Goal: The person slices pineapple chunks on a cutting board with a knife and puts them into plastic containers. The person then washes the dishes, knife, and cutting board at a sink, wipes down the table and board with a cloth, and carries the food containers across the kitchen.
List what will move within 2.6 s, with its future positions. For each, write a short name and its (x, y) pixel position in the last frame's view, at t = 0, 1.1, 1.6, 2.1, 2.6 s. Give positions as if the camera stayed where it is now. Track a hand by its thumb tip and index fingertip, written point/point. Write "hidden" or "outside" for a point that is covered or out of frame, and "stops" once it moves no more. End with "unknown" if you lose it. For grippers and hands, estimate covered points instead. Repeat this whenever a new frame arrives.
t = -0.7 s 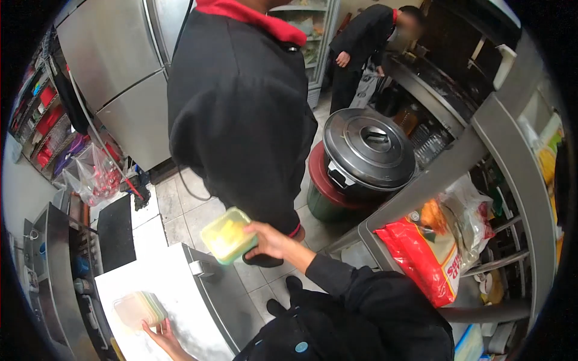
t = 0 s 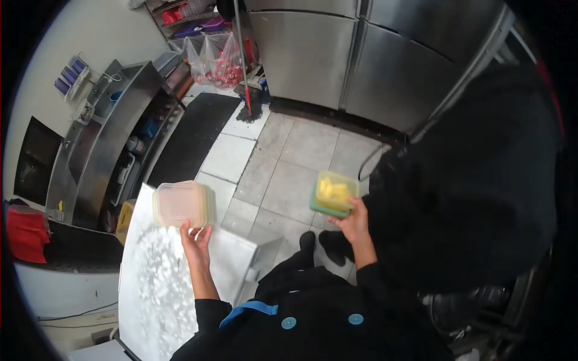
stack of empty plastic containers with pale pink lid: (183, 204) (187, 99) (161, 53) (181, 25) (200, 22)
green plastic containers of pineapple chunks: (334, 194) (260, 77) (217, 50) (202, 33) (204, 27)
left hand: (184, 221)/(190, 219) (189, 102)/(190, 111) (160, 54)/(162, 59) (177, 27)/(179, 30) (199, 24)/(200, 25)
right hand: (353, 198)/(342, 194) (268, 67)/(266, 76) (223, 42)/(222, 49) (206, 28)/(206, 33) (204, 24)/(206, 27)

